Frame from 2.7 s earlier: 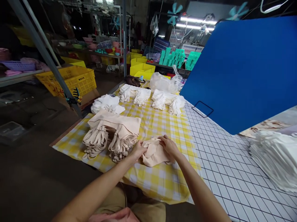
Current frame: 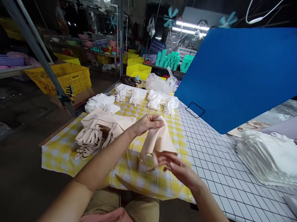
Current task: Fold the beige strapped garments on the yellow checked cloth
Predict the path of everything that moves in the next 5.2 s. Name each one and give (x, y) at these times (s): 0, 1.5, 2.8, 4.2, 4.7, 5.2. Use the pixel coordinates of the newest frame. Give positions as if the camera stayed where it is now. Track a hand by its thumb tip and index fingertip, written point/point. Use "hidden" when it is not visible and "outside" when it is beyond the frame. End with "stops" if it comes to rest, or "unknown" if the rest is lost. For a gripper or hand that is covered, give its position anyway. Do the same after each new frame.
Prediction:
beige strapped garment: (157, 142) (172, 146) (145, 148) (186, 153) (198, 146) (182, 167)

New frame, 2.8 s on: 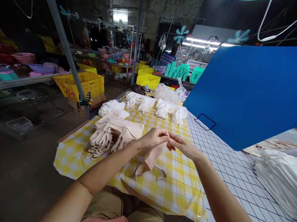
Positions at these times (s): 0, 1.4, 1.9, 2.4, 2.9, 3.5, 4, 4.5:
beige strapped garment: (153, 155) (195, 164) (208, 157) (190, 179) (166, 160) (165, 160) (167, 153) (168, 157)
left hand: (170, 139)/(167, 141) (158, 160)/(154, 158) (160, 128)/(152, 130) (159, 144)/(156, 146) (151, 141)/(154, 136) (148, 147)/(148, 141) (149, 138)/(149, 136) (158, 152)/(156, 142)
right hand: (168, 140)/(165, 140) (240, 152)/(234, 160) (283, 167)/(273, 172) unknown

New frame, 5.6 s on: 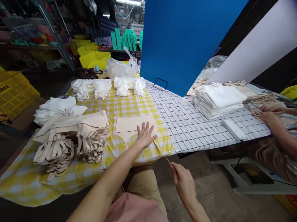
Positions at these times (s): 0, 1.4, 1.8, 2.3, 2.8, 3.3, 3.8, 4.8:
left hand: (157, 136)/(153, 126) (145, 130)/(146, 129) (144, 127)/(146, 128) (146, 126)/(146, 127) (146, 125)/(146, 127) (146, 126)/(146, 128) (143, 132)/(146, 130) (130, 152)/(131, 141)
right hand: (173, 167)/(170, 165) (154, 129)/(154, 131) (150, 126)/(149, 128) (151, 125)/(147, 127) (150, 125)/(147, 127) (146, 124)/(145, 126) (157, 137)/(157, 135) (133, 172)/(132, 180)

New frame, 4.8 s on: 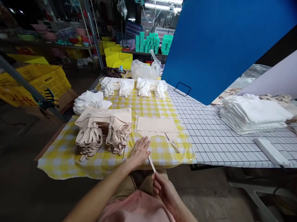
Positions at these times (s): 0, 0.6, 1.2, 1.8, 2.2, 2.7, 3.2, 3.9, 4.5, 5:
left hand: (149, 151)/(150, 141) (148, 150)/(151, 142) (151, 137)/(150, 140) (152, 133)/(149, 138) (150, 130)/(151, 132) (150, 129)/(151, 130) (150, 129)/(150, 130) (147, 131)/(151, 131) (145, 130)/(149, 128) (154, 133)/(150, 124)
right hand: (155, 172)/(152, 180) (161, 140)/(158, 147) (151, 139)/(152, 146) (152, 136)/(149, 138) (157, 129)/(156, 131) (152, 127)/(151, 128) (153, 128)/(151, 129) (154, 132)/(155, 130) (161, 149)/(159, 144) (170, 135)/(167, 128)

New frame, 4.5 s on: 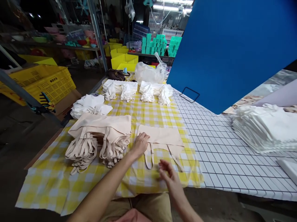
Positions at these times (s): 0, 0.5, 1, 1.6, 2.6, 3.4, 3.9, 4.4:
beige strapped garment: (160, 137) (159, 135) (158, 137) (169, 118) (170, 159) (117, 109) (93, 126) (101, 126)
left hand: (145, 140)/(150, 137) (155, 144)/(152, 133) (143, 127)/(140, 125) (147, 112)/(147, 114) (140, 152)/(145, 152) (56, 79)/(67, 85) (73, 109)/(71, 113) (84, 112)/(86, 115)
right hand: (162, 166)/(160, 158) (173, 147)/(171, 139) (174, 132)/(176, 133) (189, 122)/(192, 122) (201, 163)/(197, 162) (173, 83)/(171, 94) (119, 111)/(125, 117) (123, 114)/(128, 121)

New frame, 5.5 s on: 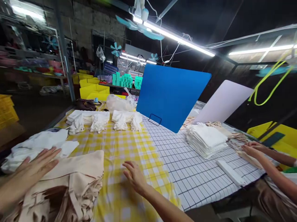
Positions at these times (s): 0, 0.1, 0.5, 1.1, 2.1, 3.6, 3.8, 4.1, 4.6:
stack of beige strapped garments: (60, 188) (60, 188) (60, 188) (60, 188) (61, 194) (62, 197) (64, 196) (67, 193) (69, 193)
right hand: (125, 171)/(122, 164) (143, 171)/(139, 166) (169, 181)/(166, 173) (168, 177)/(165, 171) (95, 158)/(98, 165) (94, 158)/(94, 168) stops

